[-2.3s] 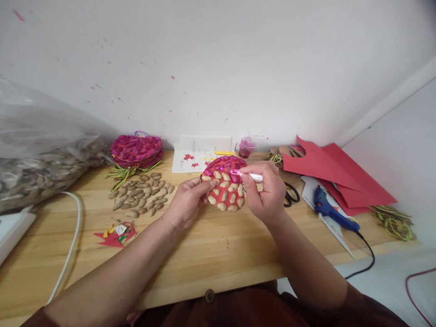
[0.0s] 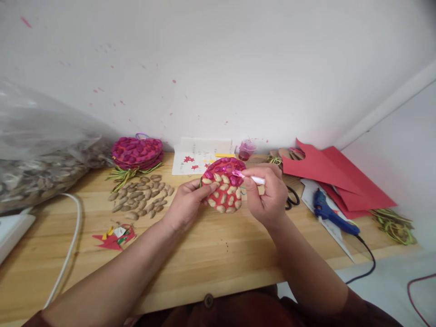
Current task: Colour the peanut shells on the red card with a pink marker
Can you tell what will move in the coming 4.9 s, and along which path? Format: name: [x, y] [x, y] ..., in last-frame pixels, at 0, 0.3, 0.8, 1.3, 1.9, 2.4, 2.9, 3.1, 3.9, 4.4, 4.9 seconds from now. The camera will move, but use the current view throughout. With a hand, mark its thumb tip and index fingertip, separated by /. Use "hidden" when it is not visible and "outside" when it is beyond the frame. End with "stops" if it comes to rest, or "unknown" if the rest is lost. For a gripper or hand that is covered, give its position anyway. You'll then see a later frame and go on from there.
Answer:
pink marker with white barrel: [249, 177] [251, 176] [254, 173] [255, 172] [258, 171] [252, 176] [249, 176] [255, 174] [253, 172] [261, 136] [253, 141]
right hand: [245, 178]/[242, 175] [248, 177]/[245, 173] [253, 174]/[250, 172] [254, 173]/[252, 171] [259, 172]/[255, 169] [250, 175]/[248, 175] [247, 176]/[245, 175] [254, 174]/[251, 173] [252, 174]/[248, 170] [262, 131]/[262, 135] [251, 139]/[252, 143]

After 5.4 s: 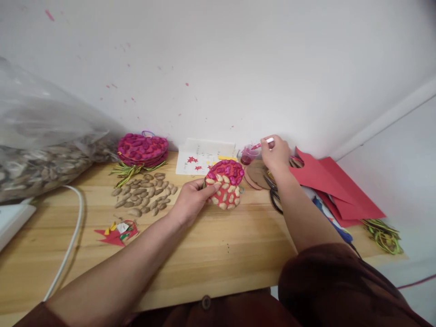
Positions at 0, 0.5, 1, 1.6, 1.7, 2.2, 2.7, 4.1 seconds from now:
pink marker with white barrel: [262, 144] [257, 174] [253, 184] [254, 181] [254, 181] [250, 185] [253, 183] [247, 186]
left hand: [226, 184]/[219, 188] [228, 185]/[222, 190] [226, 189]/[221, 196] stops
right hand: [263, 141]/[261, 143] [260, 170]/[255, 171] [251, 184]/[250, 180] [253, 182]/[251, 179] [254, 182]/[252, 178] [249, 185]/[247, 182] [252, 183]/[251, 180] [246, 187]/[244, 184]

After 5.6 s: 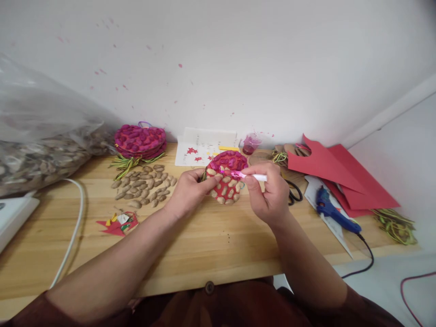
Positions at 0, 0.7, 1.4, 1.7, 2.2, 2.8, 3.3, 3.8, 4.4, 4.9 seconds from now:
pink marker with white barrel: [247, 176] [249, 176] [257, 171] [257, 172] [251, 174] [255, 173] [253, 174] [253, 173] [252, 174] [257, 170]
right hand: [248, 177]/[243, 175] [248, 177]/[245, 174] [256, 174]/[252, 170] [254, 174]/[251, 171] [252, 175]/[248, 172] [255, 174]/[251, 171] [253, 175]/[249, 173] [254, 174]/[250, 172] [256, 174]/[251, 171] [257, 172]/[253, 169]

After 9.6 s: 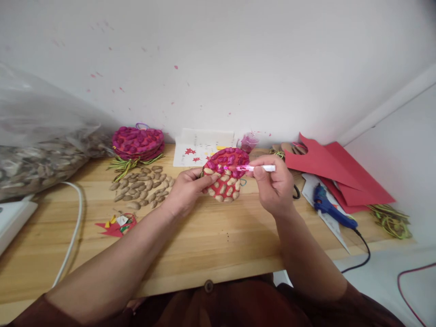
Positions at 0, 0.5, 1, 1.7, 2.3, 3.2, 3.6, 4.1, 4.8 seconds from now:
right hand: [257, 168]/[252, 165] [251, 170]/[248, 168] [250, 172]/[247, 171] [250, 173]/[246, 172] [249, 173]/[245, 172] [250, 173]/[247, 171] stops

